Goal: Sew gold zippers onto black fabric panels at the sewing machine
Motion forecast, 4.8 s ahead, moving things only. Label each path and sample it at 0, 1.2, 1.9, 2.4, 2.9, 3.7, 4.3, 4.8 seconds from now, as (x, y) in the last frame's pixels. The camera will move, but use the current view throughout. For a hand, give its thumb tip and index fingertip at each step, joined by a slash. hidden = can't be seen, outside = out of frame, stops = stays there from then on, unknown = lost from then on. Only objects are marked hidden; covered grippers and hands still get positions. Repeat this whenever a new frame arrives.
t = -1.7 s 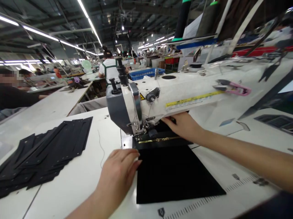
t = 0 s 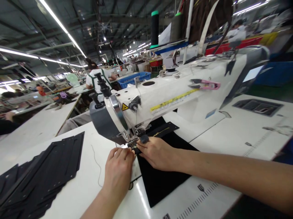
black fabric panel with gold zipper and slotted trim: (160, 170) (159, 161) (164, 193) (147, 189) (166, 182) (172, 174) (173, 177) (173, 185)
left hand: (134, 154)/(135, 156) (131, 154)/(133, 155) (139, 168)/(143, 163) (137, 158)/(139, 160) (134, 185)/(138, 191) (137, 168)/(139, 167) (136, 169)/(139, 167) (135, 164)/(141, 158)
right hand: (141, 155)/(138, 151) (145, 151)/(143, 140) (155, 161)/(162, 173) outside (160, 139)/(156, 143) (161, 136)/(157, 137) (154, 134)/(155, 135) (146, 160)/(137, 154)

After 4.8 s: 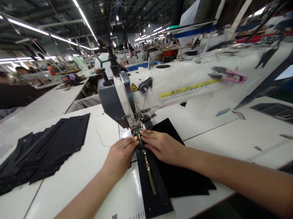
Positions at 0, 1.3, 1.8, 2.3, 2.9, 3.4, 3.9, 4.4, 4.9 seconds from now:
black fabric panel with gold zipper and slotted trim: (168, 170) (162, 157) (161, 154) (164, 154) (162, 149) (157, 139) (153, 135) (152, 135) (151, 129)
left hand: (135, 147)/(141, 143) (136, 160)/(142, 154) (140, 163)/(146, 158) (141, 176)/(148, 167) (139, 167)/(147, 161) (137, 151)/(142, 148) (134, 149)/(141, 143) (132, 152)/(141, 144) (137, 147)/(134, 145)
right hand: (146, 145)/(138, 139) (147, 159)/(141, 147) (150, 159)/(142, 149) (159, 200)/(149, 185) (148, 157)/(140, 144) (143, 142)/(136, 136) (140, 134)/(144, 134) (140, 130)/(143, 131) (142, 135)/(147, 140)

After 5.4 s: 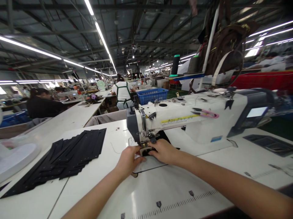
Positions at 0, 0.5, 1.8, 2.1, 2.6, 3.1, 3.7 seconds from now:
left hand: (143, 156)/(142, 155) (143, 164)/(148, 162) (142, 156)/(147, 155) (143, 152)/(146, 153) (144, 152)/(145, 154) (142, 151)/(144, 153) (141, 151)/(142, 152)
right hand: (150, 152)/(148, 150) (153, 164)/(147, 160) (149, 157)/(146, 152) (148, 152)/(145, 151) stops

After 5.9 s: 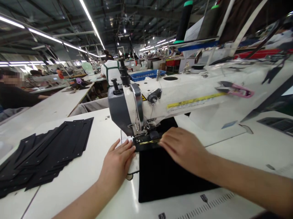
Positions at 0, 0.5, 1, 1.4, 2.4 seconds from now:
black fabric panel with gold zipper and slotted trim: (169, 164) (166, 164) (165, 164) (162, 161) (160, 158)
left hand: (132, 154)/(136, 150) (136, 153)/(140, 151) (137, 151)/(139, 150) (135, 148)/(138, 148) (136, 146)/(137, 144)
right hand: (159, 137)/(159, 138) (149, 149)/(142, 148) (149, 146)/(142, 147) (148, 145)/(142, 146) (146, 143)/(144, 144)

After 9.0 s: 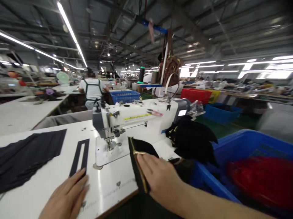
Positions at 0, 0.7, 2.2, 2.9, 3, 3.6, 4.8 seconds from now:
black fabric panel with gold zipper: (144, 159) (138, 170) (123, 178) (128, 171) (128, 172) (128, 164) (131, 166)
left hand: (89, 192)/(90, 180) (119, 168)/(125, 171) (113, 169)/(112, 176) (106, 175)/(104, 159) (112, 189)/(109, 159) (116, 190)/(112, 157) (114, 152)/(112, 149)
right hand: (141, 185)/(137, 161) (126, 176)/(127, 178) (132, 157)/(135, 159) (137, 150)/(138, 152) (135, 152)/(137, 150) (116, 179)/(114, 171) (110, 205)/(111, 194)

